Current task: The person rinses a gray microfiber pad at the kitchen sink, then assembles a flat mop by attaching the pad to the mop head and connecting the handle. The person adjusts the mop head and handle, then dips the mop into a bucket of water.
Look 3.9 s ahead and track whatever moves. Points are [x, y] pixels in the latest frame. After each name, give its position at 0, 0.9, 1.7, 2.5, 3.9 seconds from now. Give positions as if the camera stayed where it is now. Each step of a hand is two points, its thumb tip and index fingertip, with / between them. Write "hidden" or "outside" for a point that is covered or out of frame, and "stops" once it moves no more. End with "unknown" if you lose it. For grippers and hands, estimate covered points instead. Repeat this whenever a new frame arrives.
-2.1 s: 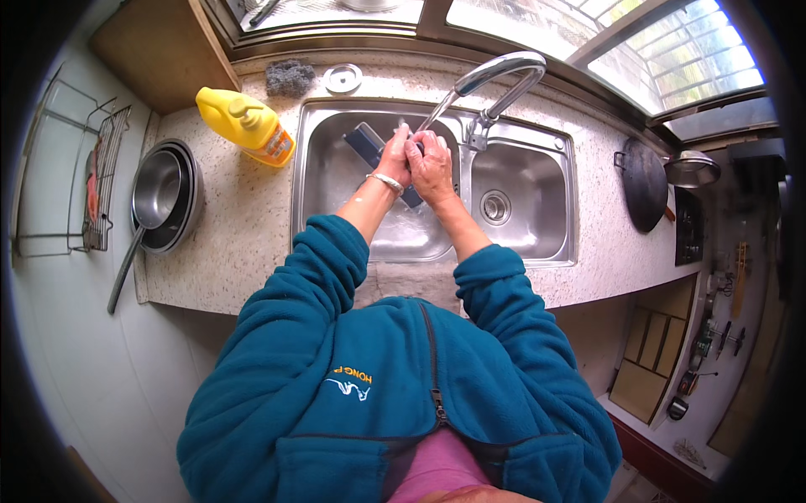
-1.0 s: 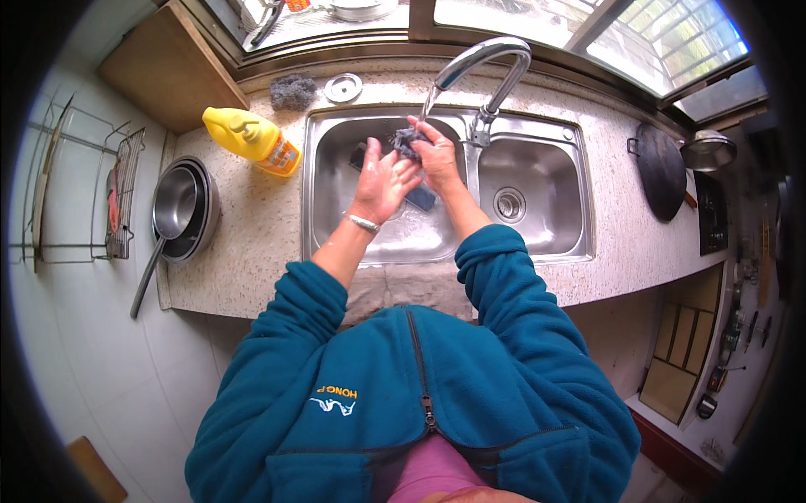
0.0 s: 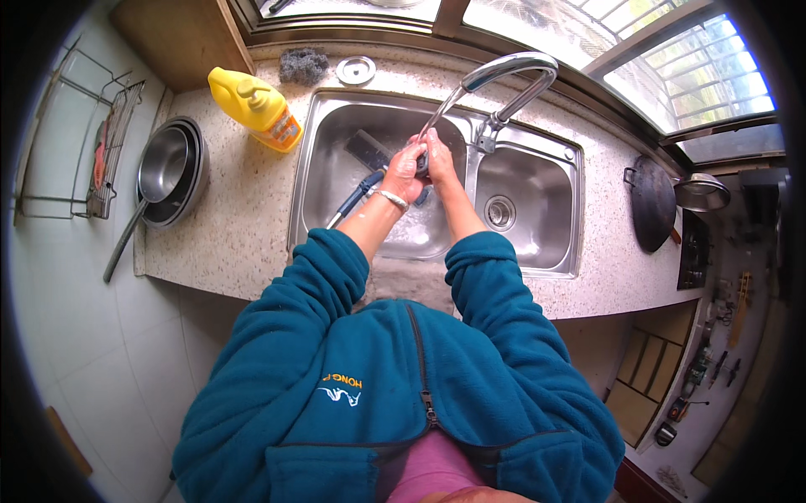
gray microfiber pad: [422, 162] [428, 156] [424, 154] [442, 159] [403, 194]
left hand: [419, 140]/[427, 138] [422, 160]/[435, 146] [420, 161]/[428, 153] [427, 141]/[426, 147] [407, 177]/[408, 173]
right hand: [429, 130]/[418, 140] [426, 133]/[414, 130] [428, 191]/[424, 183] [443, 167]/[437, 151] [455, 133]/[450, 135]

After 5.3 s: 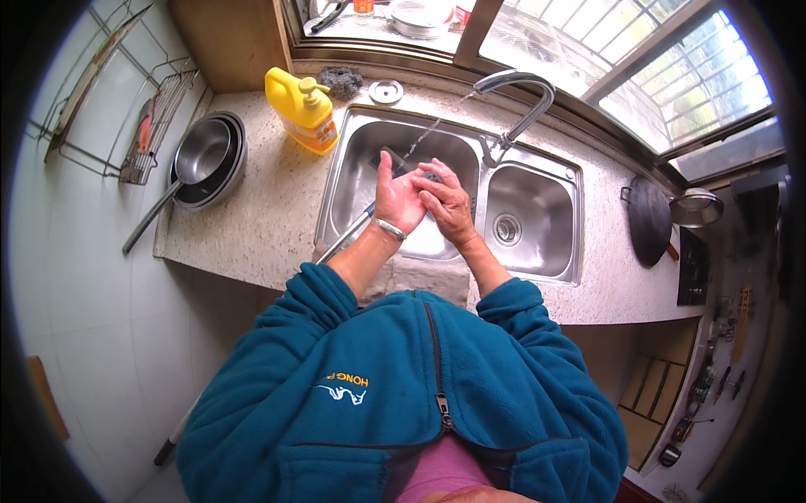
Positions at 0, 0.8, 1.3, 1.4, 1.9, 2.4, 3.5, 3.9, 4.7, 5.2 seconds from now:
gray microfiber pad: hidden [443, 172] [444, 190] [454, 186] [482, 182] [464, 196] [433, 221] [442, 218] [462, 233] [466, 243]
left hand: [380, 152]/[438, 163] [457, 148]/[462, 144] [440, 179]/[433, 160] [442, 169]/[442, 155] [512, 252]/[476, 187] [495, 240]/[445, 183] [407, 204]/[412, 191] [447, 241]/[428, 211] [437, 223]/[442, 211] [440, 279]/[447, 274]
right hand: [428, 190]/[418, 178] [441, 128]/[436, 142] [436, 168]/[434, 176] [455, 162]/[451, 161] [477, 159]/[472, 161] [454, 166]/[457, 180] [437, 208]/[432, 193] [455, 209]/[436, 204] [494, 211]/[477, 206] [512, 206]/[478, 196]

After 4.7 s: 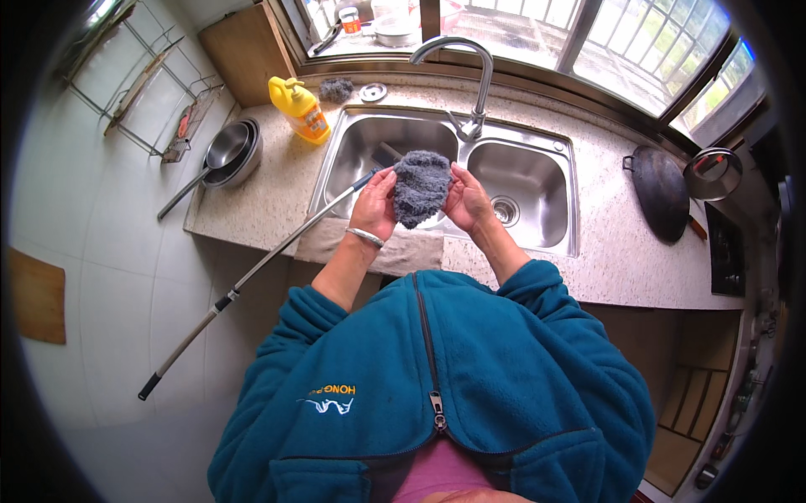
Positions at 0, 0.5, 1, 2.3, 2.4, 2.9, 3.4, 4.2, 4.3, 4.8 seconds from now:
gray microfiber pad: [421, 187] [424, 195] [388, 208] [120, 428] [125, 421] [207, 316] [224, 246] [344, 215] [329, 228] [375, 195]
flat mop with long metal handle: [363, 181] [363, 181] [363, 181] [262, 266] [249, 278] [262, 271] [264, 281] [311, 240] [303, 250] [354, 248]
left hand: [391, 175]/[398, 166] [395, 225]/[405, 223] [367, 222]/[377, 219] [126, 431]/[130, 427] [125, 432]/[129, 428] [127, 429]/[130, 421] [144, 408]/[154, 398] [102, 443]/[119, 442] unknown
right hand: [451, 166]/[435, 164] [470, 160]/[438, 157] [403, 206]/[381, 184] [139, 436]/[126, 422] [141, 425]/[131, 414] [230, 316]/[211, 317] [241, 258]/[221, 245] [356, 213]/[345, 207] [344, 225]/[333, 217] [380, 190]/[375, 181]

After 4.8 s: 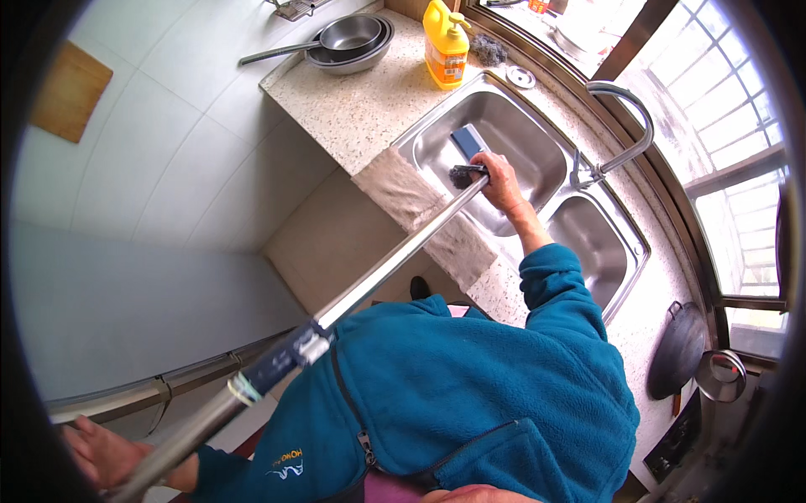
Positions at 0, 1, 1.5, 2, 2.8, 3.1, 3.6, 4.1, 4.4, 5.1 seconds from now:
gray microfiber pad: [466, 175] [387, 317] [596, 210] [589, 223] [602, 114] [512, 88] [541, 151] [502, 78] [499, 142] [522, 172]
flat mop with long metal handle: [428, 230] [417, 276] [496, 264] [518, 253] [534, 266] [545, 270] [535, 260] [528, 256] [467, 225] [496, 230]
right hand: [474, 173]/[475, 162] [429, 314]/[410, 320] [602, 214]/[601, 200] [593, 229]/[595, 215] [589, 139]/[599, 117] [530, 120]/[503, 99] [555, 179]/[543, 171] [507, 83]/[507, 61] [510, 135]/[512, 131] [556, 157]/[532, 141]

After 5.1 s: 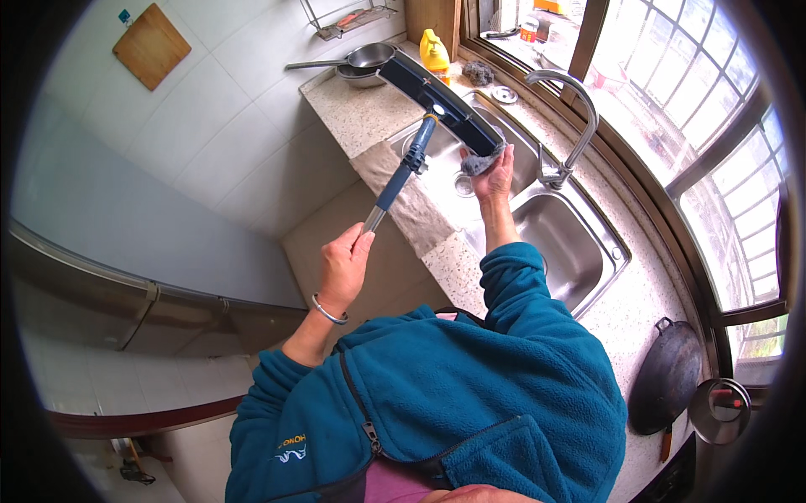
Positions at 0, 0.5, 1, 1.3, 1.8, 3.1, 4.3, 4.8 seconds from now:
gray microfiber pad: [482, 160] [493, 134] [459, 129] [496, 138] [478, 94] [432, 91] [457, 116] [400, 166]
flat mop with long metal handle: [412, 161] [417, 170] [440, 169] [403, 146] [428, 161] [409, 144] [348, 153] [340, 161]
left hand: [370, 232]/[368, 232] [385, 245]/[383, 250] [402, 244]/[398, 235] [378, 228]/[381, 231] [393, 246]/[401, 240] [359, 238]/[394, 251] [324, 237]/[353, 245] [322, 241]/[345, 248]
right hand: [513, 147]/[491, 134] [505, 133]/[497, 125] [462, 113]/[464, 106] [505, 135]/[511, 125] [451, 109]/[460, 87] [437, 86]/[438, 84] [459, 112]/[464, 99] [419, 160]/[407, 154]

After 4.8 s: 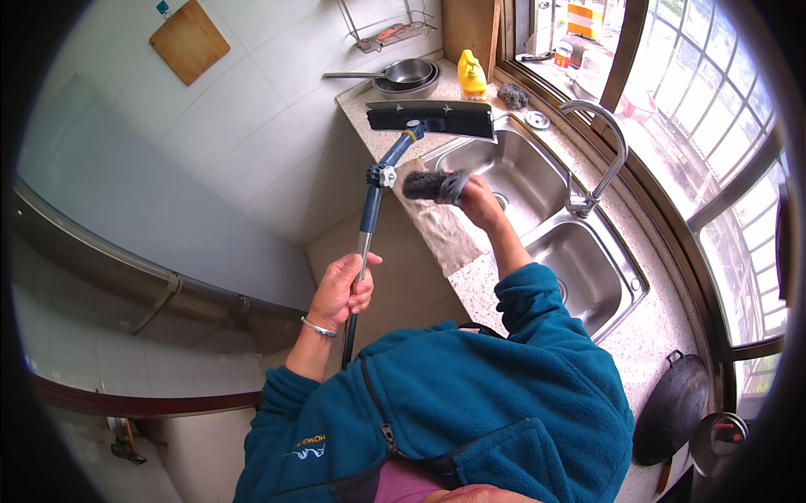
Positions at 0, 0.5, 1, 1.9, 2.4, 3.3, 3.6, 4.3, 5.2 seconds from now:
gray microfiber pad: [435, 186] [405, 165] [437, 226] [399, 246] [307, 266] [356, 249] [458, 257] [430, 281] [430, 281]
flat mop with long metal handle: [379, 177] [410, 204] [422, 221] [372, 202] [343, 200] [271, 281] [269, 279] [293, 268] [282, 276]
left hand: [356, 254]/[377, 262] [386, 277]/[392, 279] [380, 283]/[374, 276] [361, 282]/[361, 285] [344, 287]/[341, 285] [261, 287]/[285, 287] [253, 279]/[282, 276] [282, 276]/[297, 258] [268, 290]/[289, 272]
right hand: [454, 182]/[442, 175] [417, 153]/[406, 159] [445, 211]/[437, 211] [420, 234]/[410, 209] [332, 239]/[326, 227] [383, 218]/[366, 208] [460, 256]/[455, 252] [297, 277]/[312, 279] [285, 281]/[304, 287]

